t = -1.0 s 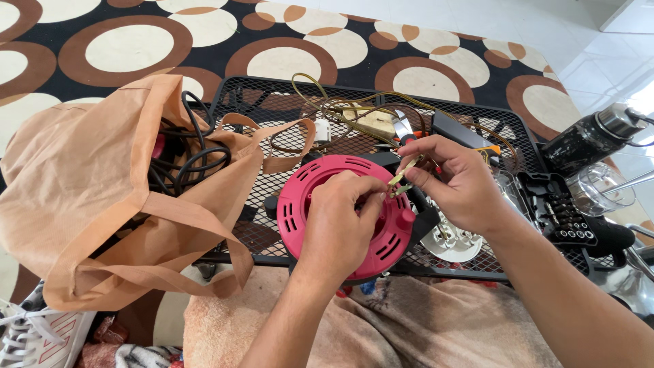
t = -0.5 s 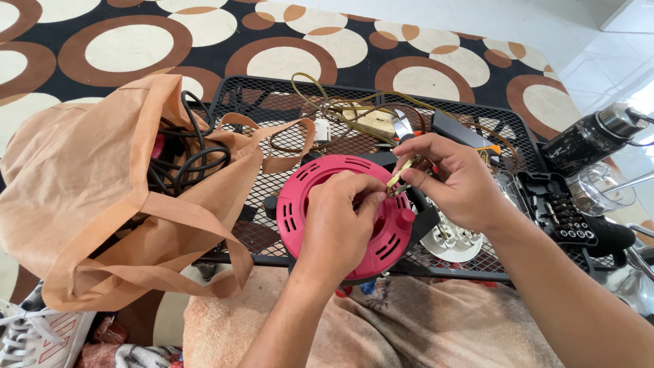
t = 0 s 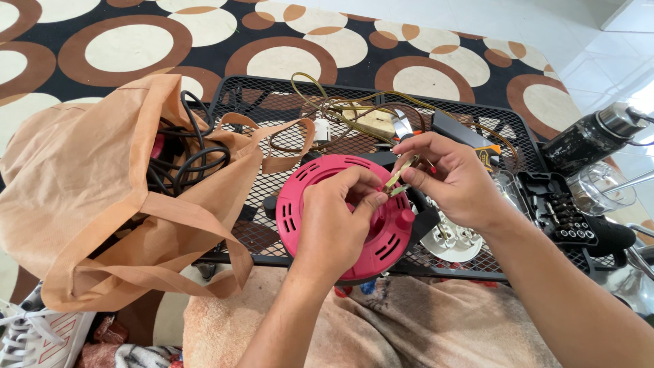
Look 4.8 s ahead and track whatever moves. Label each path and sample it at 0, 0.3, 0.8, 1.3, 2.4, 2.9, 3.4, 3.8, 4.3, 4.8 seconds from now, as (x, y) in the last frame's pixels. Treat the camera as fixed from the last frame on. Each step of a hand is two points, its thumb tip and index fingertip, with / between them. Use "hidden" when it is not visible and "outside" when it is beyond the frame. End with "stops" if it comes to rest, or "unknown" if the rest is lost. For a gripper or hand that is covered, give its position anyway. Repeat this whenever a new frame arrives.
small brass contact strip: (398, 177) (400, 176) (464, 216) (429, 224) hidden hidden hidden hidden hidden hidden
left hand: (383, 196)/(378, 185) (382, 196)/(379, 187) (369, 192)/(367, 186) (357, 198)/(349, 183) (377, 197)/(367, 182) (359, 198)/(350, 184) (345, 198)/(334, 184) (339, 199)/(329, 187) (337, 204)/(327, 193) (338, 207)/(329, 193)
right hand: (402, 174)/(395, 154) (406, 169)/(400, 150) (458, 196)/(455, 196) (431, 214)/(435, 197) (388, 199)/(391, 194) (368, 201)/(371, 195) (354, 202)/(357, 199) (350, 204)/(354, 202) (348, 208)/(352, 206) (347, 210)/(351, 207)

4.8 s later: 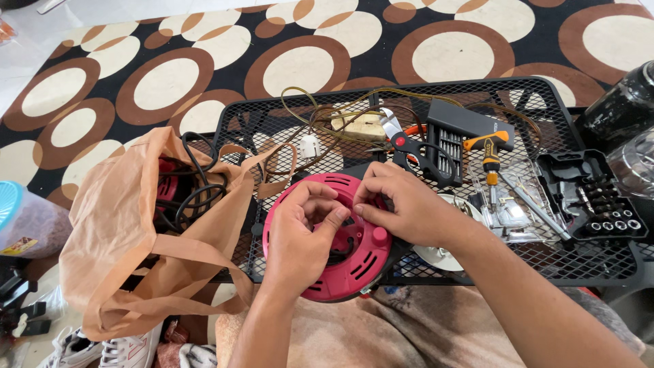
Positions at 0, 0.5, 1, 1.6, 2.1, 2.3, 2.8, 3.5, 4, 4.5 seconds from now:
left hand: (346, 211)/(337, 198) (351, 212)/(341, 196) (362, 209)/(353, 191) (342, 208)/(331, 189) (337, 201)/(326, 186) (342, 200)/(333, 184) (368, 191)/(356, 175) (372, 196)/(364, 177) (364, 202)/(355, 181) (359, 205)/(354, 186)
right hand: (356, 214)/(362, 209) (362, 214)/(368, 209) (373, 209)/(377, 205) (354, 215)/(360, 207) (350, 213)/(355, 204) (358, 210)/(361, 201) (388, 195)/(378, 181) (392, 199)/(376, 188) (376, 206)/(372, 194) (368, 212)/(372, 196)

